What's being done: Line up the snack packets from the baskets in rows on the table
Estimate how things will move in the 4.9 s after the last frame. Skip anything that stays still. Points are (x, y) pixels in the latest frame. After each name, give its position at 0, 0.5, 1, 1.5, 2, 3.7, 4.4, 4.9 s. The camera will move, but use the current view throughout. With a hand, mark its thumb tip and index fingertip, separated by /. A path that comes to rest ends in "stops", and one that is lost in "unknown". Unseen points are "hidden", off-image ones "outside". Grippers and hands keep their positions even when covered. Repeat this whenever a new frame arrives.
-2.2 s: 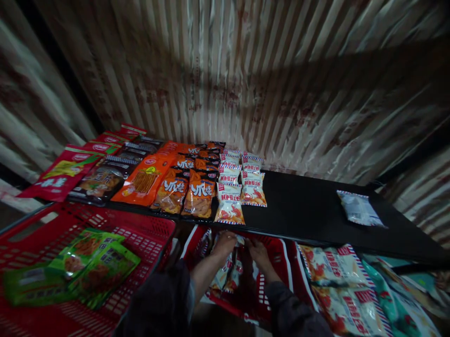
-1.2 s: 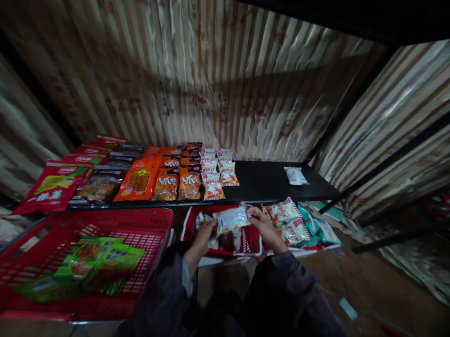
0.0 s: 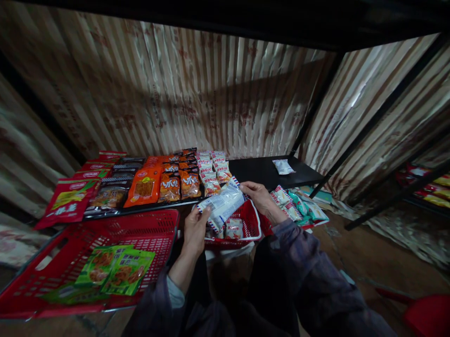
white and orange snack packet with striped edges: (223, 203) (227, 207) (226, 210) (233, 207) (236, 220) (224, 211) (221, 220) (218, 218)
left hand: (212, 207)/(211, 203) (215, 226)/(217, 225) (218, 233)/(219, 232) (224, 219)/(222, 209) (229, 204)/(228, 208) (213, 192)/(209, 193) (216, 196)/(212, 199) (214, 193)/(211, 195)
right hand: (239, 188)/(238, 189) (231, 182)/(233, 186) (225, 185)/(227, 190) (231, 184)/(233, 189) (227, 194)/(230, 197) (234, 231)/(235, 231) (244, 222)/(244, 225) (242, 220)/(245, 223)

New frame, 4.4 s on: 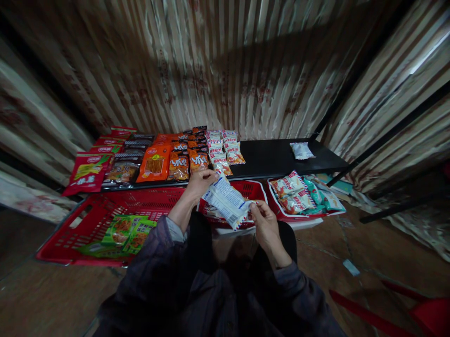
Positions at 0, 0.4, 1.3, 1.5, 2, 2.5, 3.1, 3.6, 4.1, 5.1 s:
white and orange snack packet with striped edges: (227, 200) (224, 199) (223, 191) (224, 192) (221, 192) (220, 181) (225, 184) (224, 185) (227, 187) (232, 195)
left hand: (223, 176)/(219, 179) (221, 172)/(218, 175) (205, 168)/(205, 173) (205, 167)/(205, 172) (203, 173)/(204, 175) (203, 171)/(203, 173) (205, 169)/(203, 168) (206, 172)/(203, 172) (209, 172)/(206, 170) (220, 172)/(215, 176)
right hand: (251, 204)/(251, 207) (250, 203)/(252, 205) (250, 189)/(252, 192) (249, 187)/(251, 191) (244, 186)/(247, 188) (239, 190)/(237, 191) (230, 208)/(222, 208) (230, 211)/(224, 209) (243, 198)/(245, 197) (248, 203)/(250, 209)

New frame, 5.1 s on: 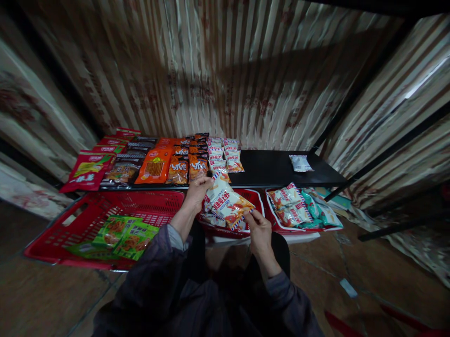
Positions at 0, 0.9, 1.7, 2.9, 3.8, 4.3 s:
white and orange snack packet with striped edges: (229, 203) (230, 194) (223, 194) (228, 202) (243, 164) (238, 166)
left hand: (218, 180)/(213, 183) (226, 194)/(223, 192) (220, 192)/(219, 189) (228, 209)/(225, 199) (240, 173)/(234, 161) (233, 172)/(229, 161)
right hand: (244, 212)/(246, 219) (240, 208)/(243, 209) (238, 207)/(241, 200) (238, 213)/(241, 212) (252, 175)/(253, 175) (246, 175)/(246, 176)

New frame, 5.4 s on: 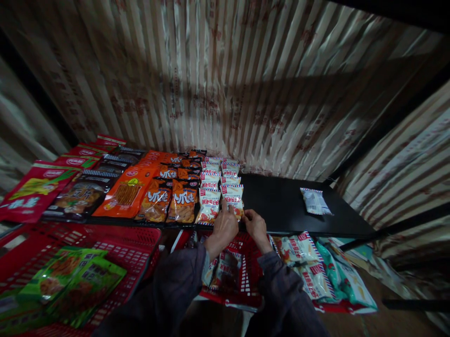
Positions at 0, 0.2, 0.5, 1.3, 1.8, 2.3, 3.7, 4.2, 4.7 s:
left hand: (232, 217)/(231, 207) (231, 217)/(231, 206) (230, 217)/(229, 205) (231, 217)/(231, 205) (232, 215)/(231, 202) (231, 209)/(231, 197) (231, 213)/(232, 197) stops
right hand: (244, 217)/(242, 216) (243, 216)/(241, 215) (245, 214)/(243, 206) (235, 192)/(238, 189) (238, 191)/(239, 191) (238, 190)/(240, 189) (243, 183)/(238, 181) unknown

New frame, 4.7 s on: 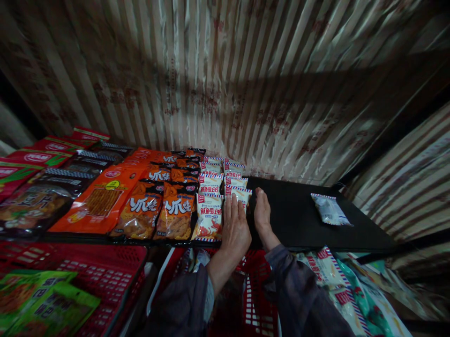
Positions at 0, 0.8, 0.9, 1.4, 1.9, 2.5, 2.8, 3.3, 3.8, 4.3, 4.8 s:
left hand: (240, 220)/(240, 202) (214, 238)/(213, 221) (214, 242)/(212, 225) (212, 235)/(212, 216) (210, 226)/(210, 210) (209, 227)/(208, 212) (209, 227)/(207, 212) (229, 245)/(235, 227) (236, 241)/(241, 222) (238, 239)/(238, 221) (240, 238)/(242, 222)
right hand: (262, 192)/(256, 188) (225, 224)/(220, 214) (223, 225)/(218, 216) (220, 219)/(215, 212) (217, 216)/(215, 207) (219, 217)/(214, 210) (218, 218)/(213, 210) (249, 232)/(241, 220) (261, 239)/(254, 226) (253, 222)/(247, 213) (256, 219)/(251, 210)

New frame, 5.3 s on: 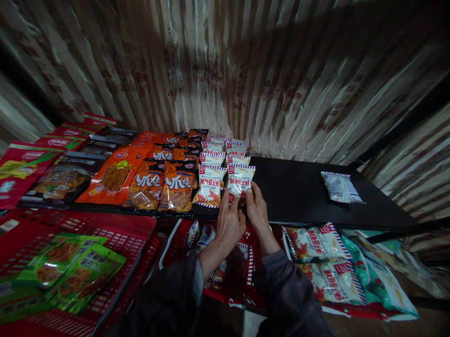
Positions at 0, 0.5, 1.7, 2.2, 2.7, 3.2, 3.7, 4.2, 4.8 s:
left hand: (237, 211)/(239, 197) (236, 211)/(240, 198) (233, 206)/(233, 189) (221, 201)/(227, 188) (214, 198)/(214, 186) (210, 198)/(213, 185) (150, 198)/(143, 181) (151, 200)/(149, 183) (155, 198)/(152, 182)
right hand: (249, 189)/(249, 182) (248, 190)/(249, 183) (246, 188)/(250, 182) (241, 191)/(242, 177) (222, 187)/(221, 179) (222, 187)/(220, 181) (170, 210)/(170, 189) (164, 199)/(167, 182) (166, 198)/(169, 181)

